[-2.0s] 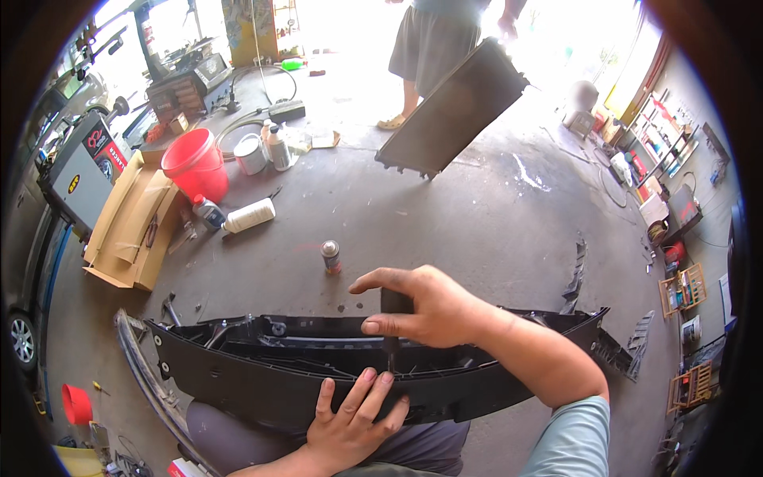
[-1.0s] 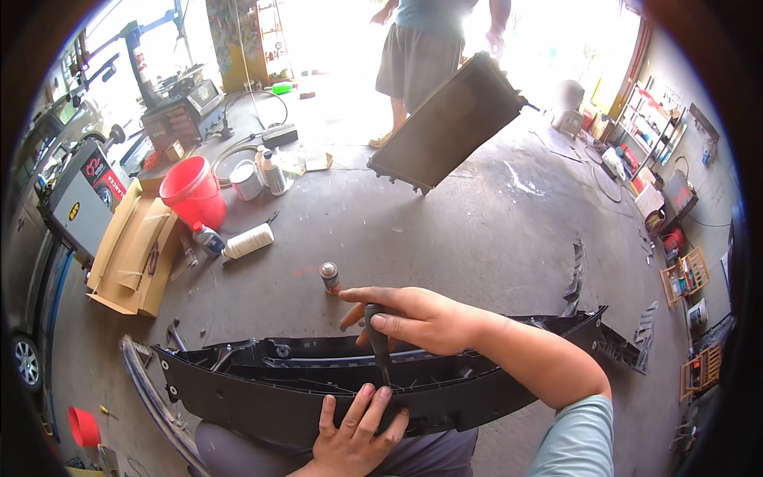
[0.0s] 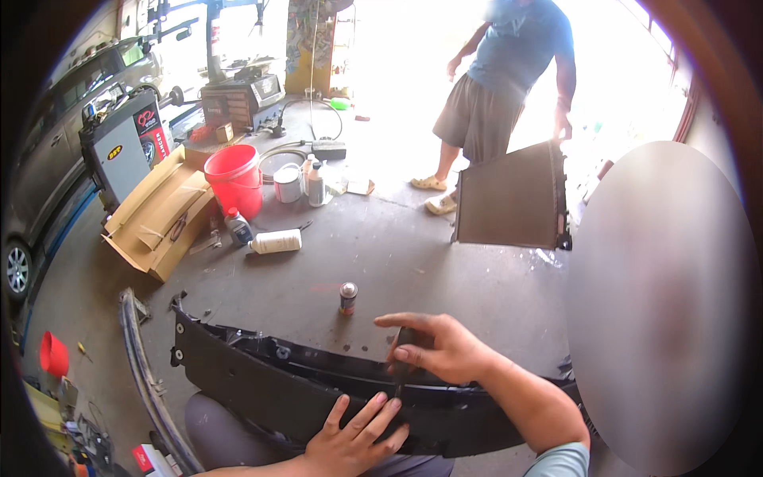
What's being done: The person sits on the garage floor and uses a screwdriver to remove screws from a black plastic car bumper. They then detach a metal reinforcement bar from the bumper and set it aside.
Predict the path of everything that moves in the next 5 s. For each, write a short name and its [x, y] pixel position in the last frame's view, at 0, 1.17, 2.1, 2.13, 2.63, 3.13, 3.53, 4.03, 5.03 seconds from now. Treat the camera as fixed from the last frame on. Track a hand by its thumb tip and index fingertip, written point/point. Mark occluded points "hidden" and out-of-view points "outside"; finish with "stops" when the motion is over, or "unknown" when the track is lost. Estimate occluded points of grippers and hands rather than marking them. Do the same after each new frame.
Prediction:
right hand: [396, 349]/[381, 319] [392, 360]/[374, 310] [386, 359]/[375, 323] [385, 359]/[375, 321] [384, 361]/[369, 319] [398, 361]/[372, 317] [391, 367]/[373, 329] [390, 364]/[378, 323] [395, 348]/[374, 314]

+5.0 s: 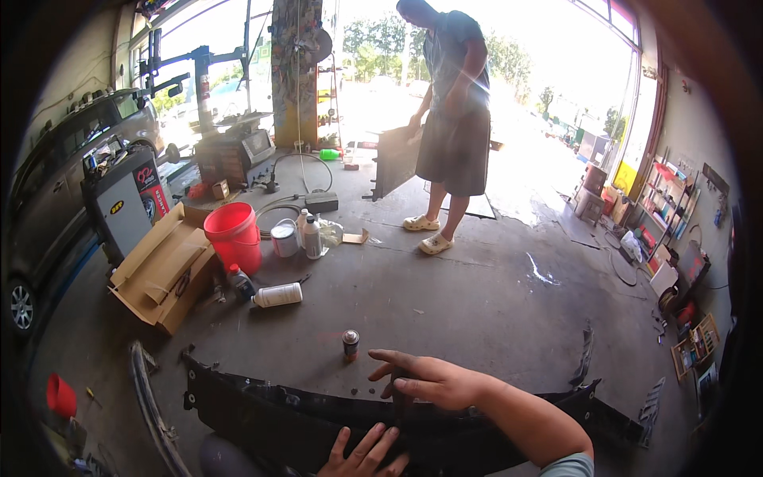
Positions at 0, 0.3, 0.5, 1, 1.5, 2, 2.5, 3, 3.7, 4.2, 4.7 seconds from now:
black plastic car bumper: [374, 429] [374, 430] [377, 430] [377, 432] [378, 430] [377, 429] [378, 430] [377, 430] [376, 430] [388, 444] hidden
right hand: [393, 382]/[372, 354] [385, 389]/[380, 369] [389, 389]/[374, 359] [395, 390]/[376, 354] [391, 390]/[383, 371] [401, 392]/[380, 364] [401, 386]/[381, 353] [392, 391]/[376, 353] [398, 389]/[381, 370] [386, 397]/[397, 381] [396, 385]/[401, 375]

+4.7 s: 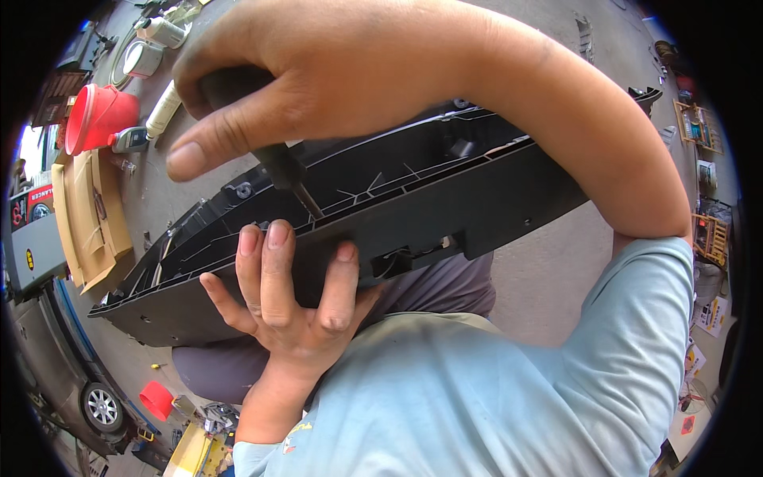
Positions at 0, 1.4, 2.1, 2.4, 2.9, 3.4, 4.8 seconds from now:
black-handled screwdriver: [267, 145] [414, 62] [349, 96] [401, 90] [394, 106] [388, 80] [389, 59]
black plastic car bumper: hidden [326, 222] [330, 226] [315, 224] [287, 213] [329, 198] [329, 198]
right hand: [176, 164]/[230, 105] outside [367, 86]/[332, 49] [418, 131]/[402, 37] [361, 77]/[332, 42] [330, 51]/[328, 39] [359, 43]/[340, 32]

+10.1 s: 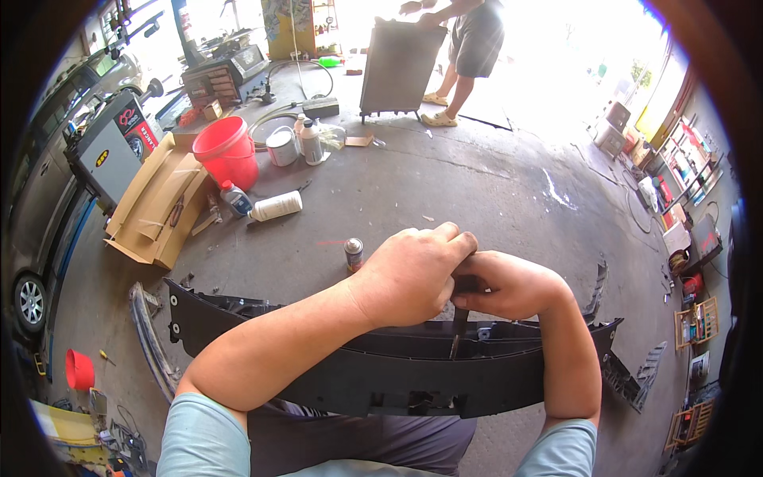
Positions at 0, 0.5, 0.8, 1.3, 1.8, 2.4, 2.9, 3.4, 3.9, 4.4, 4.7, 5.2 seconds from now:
right hand: [451, 307]/[446, 287] [452, 306]/[447, 289] [450, 306]/[445, 286] [455, 307]/[446, 292] [447, 302]/[440, 292] [448, 303]/[446, 291] [451, 300]/[442, 290] [455, 300]/[441, 289] [449, 287]/[447, 289] [448, 290]/[444, 282] [445, 300]/[447, 288] [451, 293]/[439, 287]

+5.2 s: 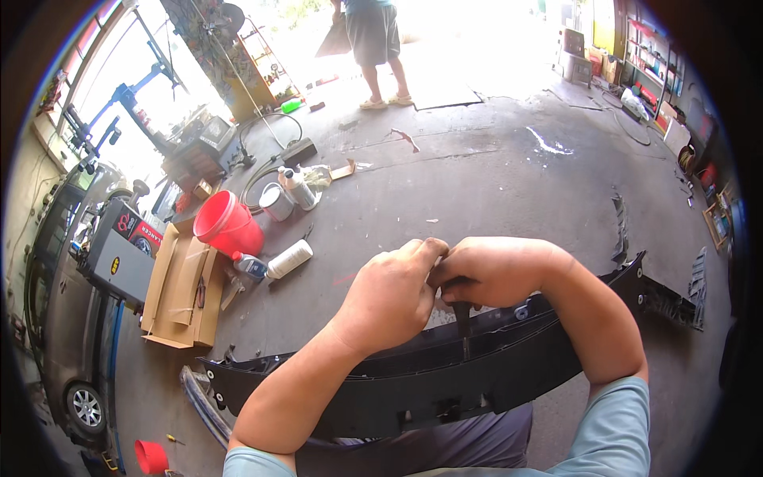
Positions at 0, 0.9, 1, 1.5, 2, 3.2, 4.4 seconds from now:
left hand: [421, 281]/[439, 253] [421, 282]/[441, 256] [421, 283]/[441, 258] [423, 281]/[441, 254] [421, 281]/[440, 256] [420, 280]/[440, 255] [455, 284]/[428, 285]
right hand: [447, 298]/[436, 296] [443, 305]/[441, 300] [442, 304]/[444, 295] [446, 299]/[438, 299] [438, 300]/[450, 298] [445, 305]/[459, 295] [458, 306]/[442, 291]

